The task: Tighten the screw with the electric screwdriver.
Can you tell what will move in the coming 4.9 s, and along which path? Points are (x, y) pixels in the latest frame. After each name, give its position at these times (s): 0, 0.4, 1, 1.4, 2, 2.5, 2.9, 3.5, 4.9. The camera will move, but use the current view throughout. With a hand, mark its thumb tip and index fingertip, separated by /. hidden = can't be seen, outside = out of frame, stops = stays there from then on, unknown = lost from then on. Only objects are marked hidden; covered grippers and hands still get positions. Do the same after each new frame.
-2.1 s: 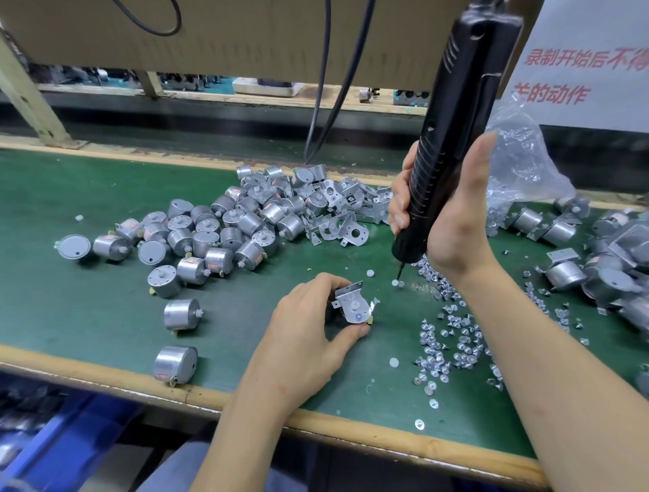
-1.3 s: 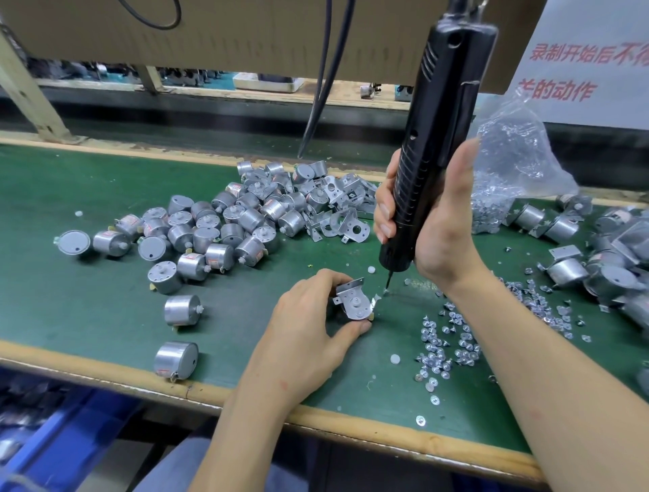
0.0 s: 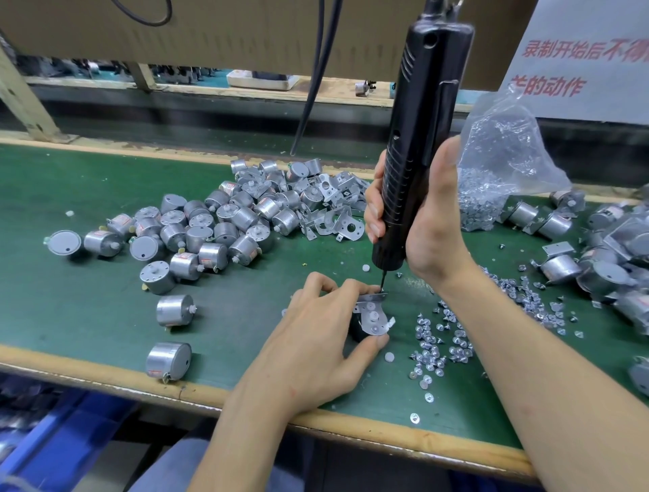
black electric screwdriver: (419, 140) (416, 142) (413, 146) (411, 148) (427, 115) (412, 121) (410, 123) (386, 120) (417, 110)
silver motor with attached bracket: (371, 317) (375, 320) (368, 313) (353, 306) (357, 306) (357, 306) (357, 307) (358, 307) (375, 264)
left hand: (387, 336)/(379, 290) (392, 335)/(382, 297) (387, 330)/(365, 305) (368, 322)/(354, 296) (372, 327)/(360, 290) (368, 326)/(358, 288) (372, 328)/(359, 290) (372, 325)/(359, 286) (403, 281)/(384, 244)
right hand: (447, 130)/(369, 182) (446, 128)/(369, 182) (443, 130)/(370, 184) (441, 134)/(369, 184) (481, 106)/(371, 154) (448, 124)/(355, 165) (440, 125)/(353, 166) (403, 125)/(338, 180) (448, 119)/(378, 184)

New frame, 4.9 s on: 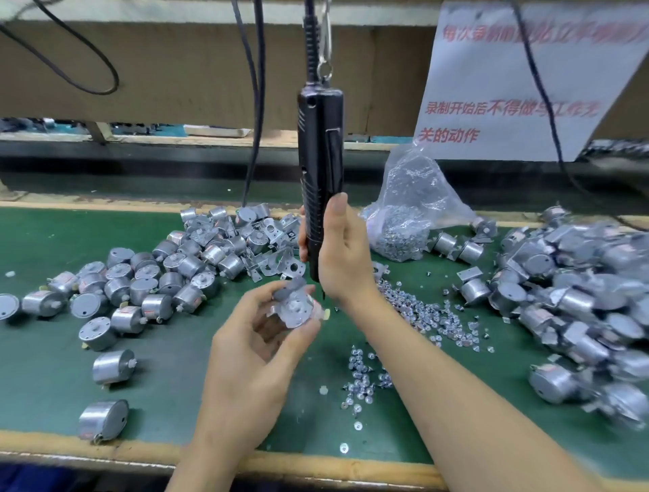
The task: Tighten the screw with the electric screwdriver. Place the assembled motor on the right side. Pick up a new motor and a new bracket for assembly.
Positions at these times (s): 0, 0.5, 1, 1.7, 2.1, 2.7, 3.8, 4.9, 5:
black electric screwdriver: (321, 172) (314, 177) (305, 182) (339, 182) (340, 190) (333, 196) (331, 198) (330, 186) (326, 183)
silver motor with attached bracket: (293, 306) (538, 211) hidden hidden hidden hidden hidden hidden hidden
silver cylindrical motor: (103, 420) (103, 420) (103, 420) (106, 405) (235, 360) (257, 369) (280, 354) stops
left hand: (318, 320)/(301, 288) (566, 249)/(518, 209) (347, 301)/(343, 295) (143, 377)/(122, 386) (259, 366)/(247, 346) (284, 379)/(270, 343) (281, 272)/(278, 265) (243, 334)/(250, 327) (236, 332)/(243, 325)

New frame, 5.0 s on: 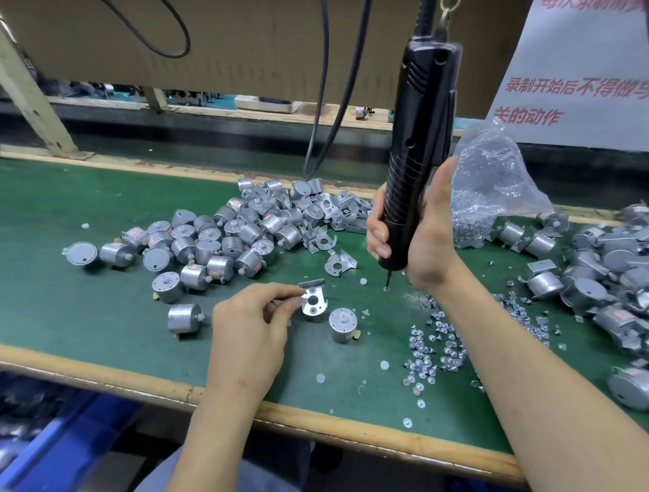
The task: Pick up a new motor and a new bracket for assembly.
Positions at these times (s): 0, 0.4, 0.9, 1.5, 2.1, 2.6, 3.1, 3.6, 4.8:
black electric screwdriver: (419, 152) (415, 138) (408, 148) (390, 160) (392, 163) (386, 165) (374, 179) (362, 177) (441, 157)
metal mounting bracket: (313, 297) (342, 311) (341, 315) (341, 317) (341, 317) (341, 318) (341, 322) (342, 320) (342, 312)
left hand: (297, 300)/(305, 294) (323, 315)/(329, 308) (351, 343)/(333, 285) (350, 342)/(344, 306) (350, 340)/(342, 308) (351, 341)/(343, 312) (353, 338)/(336, 319) (351, 334)/(336, 317) (337, 308)/(282, 346)
right hand: (446, 158)/(374, 218) (444, 156)/(366, 223) (436, 171)/(352, 236) (419, 183)/(337, 247) (417, 186)/(335, 248) (410, 186)/(332, 250) (398, 196)/(326, 262) (391, 200)/(323, 264) (466, 163)/(403, 214)

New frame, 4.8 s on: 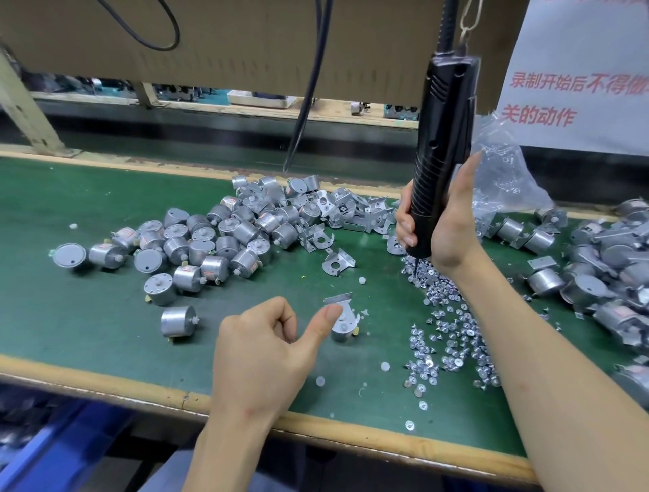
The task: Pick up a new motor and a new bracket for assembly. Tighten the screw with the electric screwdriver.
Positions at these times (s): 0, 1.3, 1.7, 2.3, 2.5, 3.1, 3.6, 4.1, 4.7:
black electric screwdriver: (442, 152) (426, 159) (425, 159) (428, 149) (427, 151) (428, 151) (424, 154) (420, 156) (411, 160)
left hand: (337, 309)/(281, 349) (344, 343)/(335, 286) (344, 339)/(338, 288) stops
right hand: (468, 159)/(403, 211) (451, 165)/(383, 220) (452, 163)/(381, 220) (456, 156)/(388, 211) (453, 157)/(385, 212) (455, 159)/(383, 211) (447, 162)/(377, 209) (441, 163)/(376, 211) (435, 164)/(374, 212)

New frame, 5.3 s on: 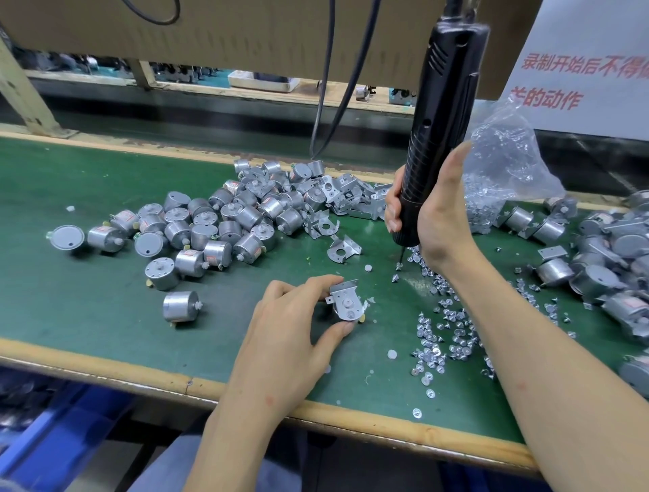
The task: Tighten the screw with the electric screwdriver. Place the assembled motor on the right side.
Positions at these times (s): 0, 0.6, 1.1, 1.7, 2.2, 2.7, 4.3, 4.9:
black electric screwdriver: (440, 132) (452, 115) (410, 135) (396, 137) (383, 138) (370, 137) hidden (424, 125)
left hand: (352, 327)/(345, 280) (358, 328)/(349, 278) (352, 325)/(345, 289) (354, 325)/(344, 286) (354, 323)/(344, 286) (357, 321)/(344, 285) (626, 219)/(555, 299) (220, 305)/(183, 291)
right hand: (462, 135)/(393, 192) (476, 130)/(395, 184) (447, 151)/(354, 211) (426, 157)/(339, 213) (413, 150)/(334, 216) (391, 151)/(335, 226) unknown

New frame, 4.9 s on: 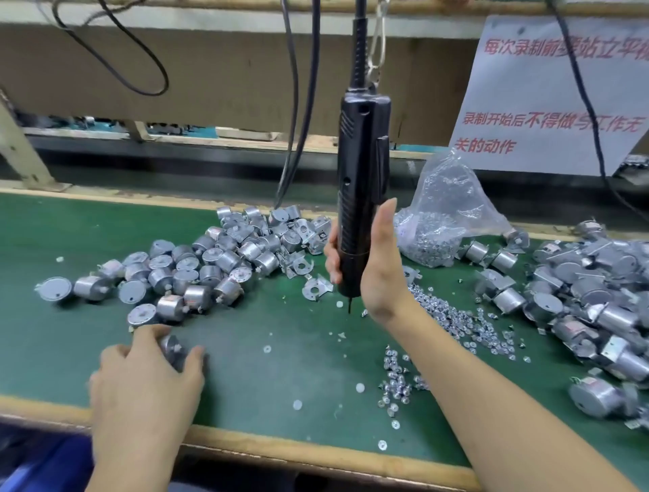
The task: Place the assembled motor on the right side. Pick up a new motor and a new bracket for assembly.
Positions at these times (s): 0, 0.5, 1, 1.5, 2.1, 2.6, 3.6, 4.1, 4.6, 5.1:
black electric screwdriver: (362, 188) (381, 186) (374, 197) (370, 201) (370, 200) (374, 190) (356, 190) (350, 183) (337, 199) (321, 208)
silver cylindrical motor: (171, 351) (254, 321) (300, 341) (300, 344) (299, 350) stops
metal mounting bracket: (316, 287) (316, 287) (316, 287) (316, 287) (316, 287) (317, 286) (275, 325) (291, 339) (299, 346) (299, 345)
left hand: (198, 348)/(163, 335) (264, 319)/(262, 310) (316, 359)/(306, 323) (322, 358)/(304, 330) (300, 302)/(291, 286) (319, 292)/(329, 269) (285, 329)/(289, 306) (310, 345)/(298, 317) (327, 370)/(304, 320) (314, 363)/(303, 330)
right hand: (385, 199)/(329, 244) (400, 191)/(347, 236) (398, 198)/(345, 247) (392, 203)/(342, 255) (393, 201)/(342, 254) (399, 196)/(340, 249) (382, 205)/(323, 259) (371, 205)/(310, 256) (363, 218)/(292, 269) (348, 229)/(282, 282)

